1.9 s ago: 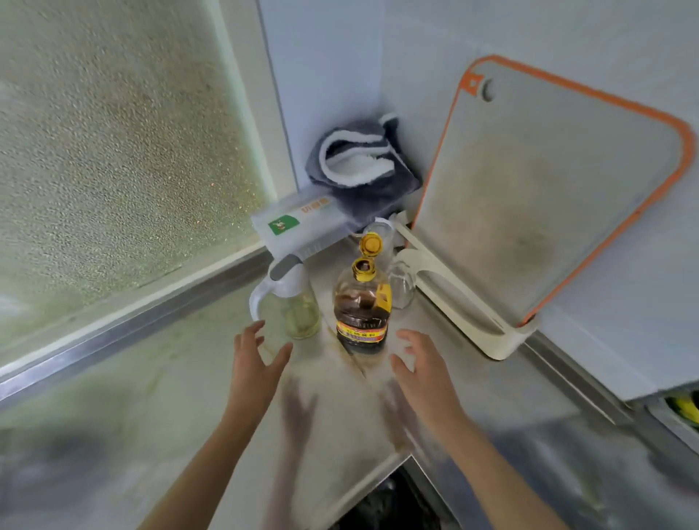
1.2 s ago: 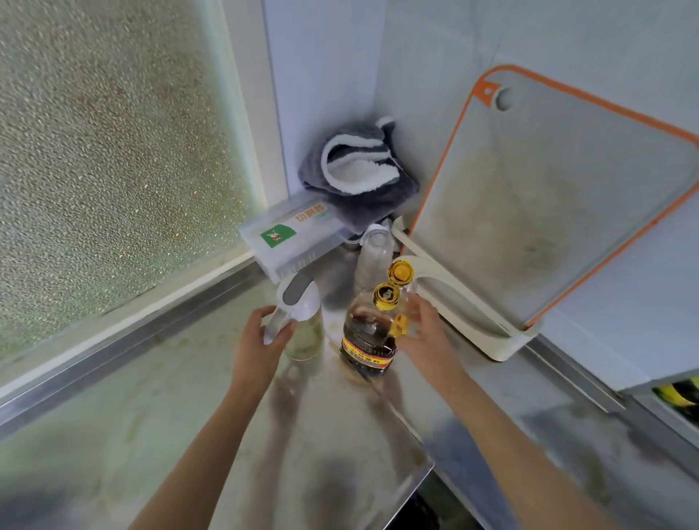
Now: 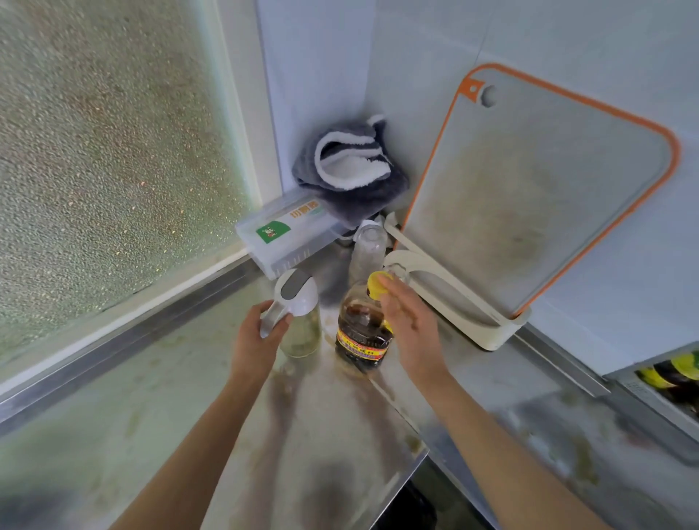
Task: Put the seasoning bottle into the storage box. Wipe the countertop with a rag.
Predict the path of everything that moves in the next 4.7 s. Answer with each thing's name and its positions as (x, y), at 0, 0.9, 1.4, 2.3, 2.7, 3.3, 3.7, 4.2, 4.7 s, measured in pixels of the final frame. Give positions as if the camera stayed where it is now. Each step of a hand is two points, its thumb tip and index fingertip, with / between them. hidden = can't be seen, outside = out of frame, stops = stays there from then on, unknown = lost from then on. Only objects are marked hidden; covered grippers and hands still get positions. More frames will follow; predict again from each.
glass oil dispenser with white lid and handle: (297, 313) (384, 354) (648, 438) outside outside outside outside outside hidden
large soy sauce bottle with yellow cap and handle: (366, 323) (501, 401) outside outside outside outside outside outside hidden
left hand: (289, 314)/(279, 305) (381, 337)/(374, 348) (649, 433)/(638, 438) outside outside outside outside outside outside
right hand: (381, 295)/(379, 272) (525, 392)/(522, 406) outside outside outside outside outside outside unknown

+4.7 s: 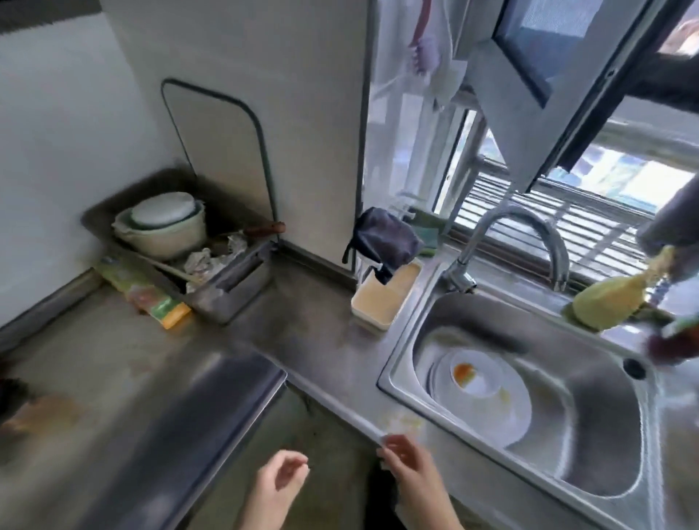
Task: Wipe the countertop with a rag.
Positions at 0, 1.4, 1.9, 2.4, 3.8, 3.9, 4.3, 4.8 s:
dark gray rag with black trim: (384, 240) (526, 453) outside outside outside outside outside outside
left hand: (304, 480)/(311, 472) (526, 437)/(533, 409) outside outside outside outside (677, 495)/(647, 464) (694, 501)/(660, 468)
right hand: (379, 457)/(378, 450) (521, 444)/(538, 431) outside outside outside outside outside outside

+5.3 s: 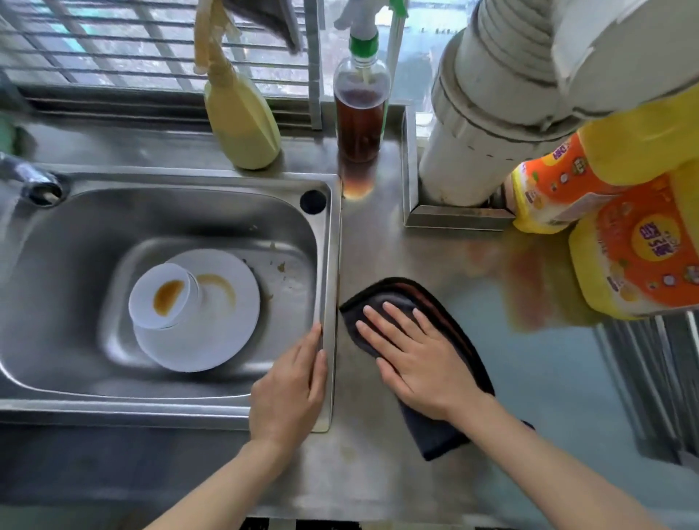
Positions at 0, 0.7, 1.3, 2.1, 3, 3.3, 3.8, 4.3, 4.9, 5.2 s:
dark gray rag with black trim: (417, 361) (398, 380) (387, 436) (462, 450) (239, 452) (240, 461) (199, 461) (125, 457) (14, 438) (71, 449)
left hand: (325, 353)/(324, 325) (317, 354)/(319, 321) (312, 354)/(317, 322) (314, 353)/(317, 323) (171, 489)/(132, 462) (268, 416)/(258, 381) (245, 418)/(231, 394) (156, 425)/(158, 387) (61, 408)/(61, 385) (111, 422)/(118, 390)
right hand: (379, 358)/(362, 321) (357, 378)/(345, 336) (348, 410)/(360, 366) (427, 416)/(450, 380) (160, 446)/(181, 395) (340, 391)/(357, 342) (326, 399)/(343, 350) (325, 400)/(343, 345) (166, 419)/(194, 385) (156, 417)/(190, 386)

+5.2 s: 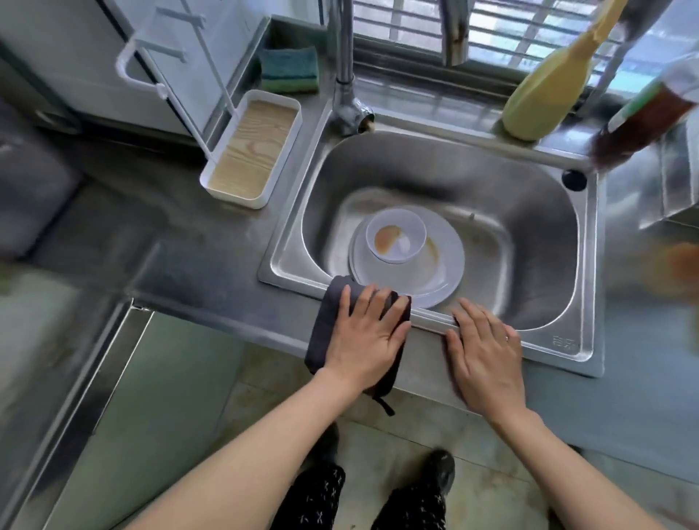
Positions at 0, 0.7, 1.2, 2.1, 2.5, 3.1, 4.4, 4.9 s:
dark gray rag with black trim: (358, 337) (280, 265) (264, 292) (211, 290) (174, 259) (153, 259) (134, 245) (111, 298)
left hand: (402, 322)/(397, 299) (321, 251)/(317, 235) (291, 295)/(285, 260) (235, 278)/(225, 247) (190, 232)/(177, 207) (164, 229)/(147, 209) (75, 401)/(40, 410) (38, 406)/outside
right hand: (450, 327)/(456, 312) (359, 314)/(380, 293) (358, 315)/(379, 296) (357, 314)/(381, 296) (262, 281)/(280, 251) (263, 281)/(281, 249) (89, 258)/(83, 232) (83, 337)/(63, 336)

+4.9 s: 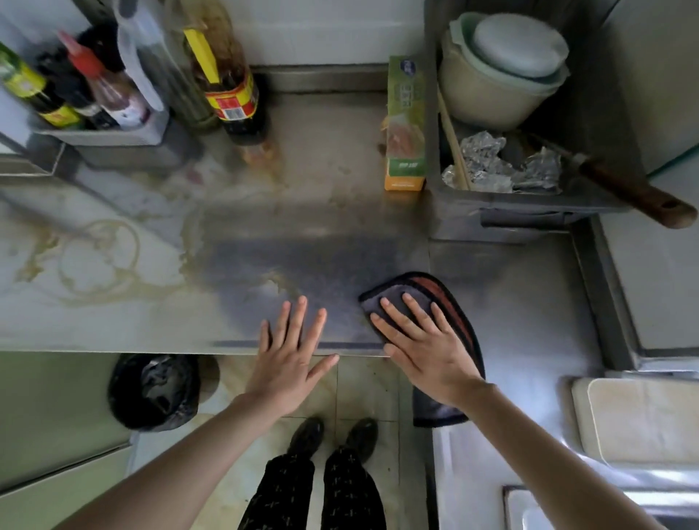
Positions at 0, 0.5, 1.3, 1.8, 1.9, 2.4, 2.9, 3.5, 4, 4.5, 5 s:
dark gray rag with black trim: (428, 343) (377, 331) (350, 287) (330, 278) (290, 293) (281, 283) (343, 278) (349, 158) (317, 187) (299, 182) (281, 223)
left hand: (333, 357)/(318, 304) (320, 364)/(306, 313) (241, 351)/(254, 322) (197, 351)/(222, 326) (197, 351)/(223, 327) (197, 350)/(221, 327) (223, 345)/(241, 317) (270, 243)/(261, 221) (269, 239)/(260, 220) (266, 242)/(258, 223) (133, 316)/(124, 300)
right hand: (388, 339)/(379, 309) (341, 334)/(341, 297) (321, 260)/(345, 236) (307, 249)/(331, 225) (260, 270)/(279, 242) (249, 265)/(259, 236) (320, 255)/(335, 229) (322, 143)/(328, 120) (284, 183)/(277, 164) (264, 179)/(261, 158) (247, 219)/(245, 198)

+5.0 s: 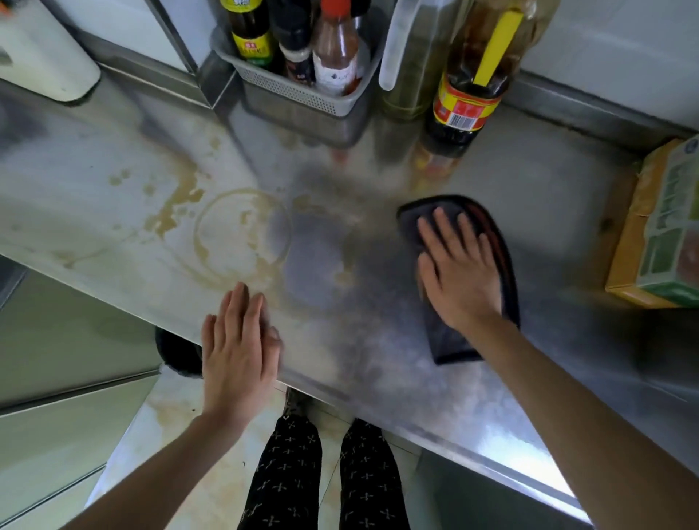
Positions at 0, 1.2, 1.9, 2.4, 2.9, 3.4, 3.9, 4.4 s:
dark gray rag with black trim: (461, 278) (332, 303) (353, 220) (311, 200) (216, 241) (213, 259) (95, 196) (215, 158)
left hand: (268, 327)/(255, 297) (329, 303)/(330, 270) (391, 238)/(400, 208) (348, 200)/(345, 168) (252, 234)/(249, 202) (251, 268)/(259, 233) (131, 199)/(140, 167) (248, 170)/(267, 146)
right hand: (424, 257)/(422, 224) (432, 259)/(446, 235) (422, 257)/(445, 230) (420, 257)/(445, 228) (420, 258)/(445, 228) (414, 257)/(443, 235) (290, 240)/(316, 213) (290, 239)/(317, 214)

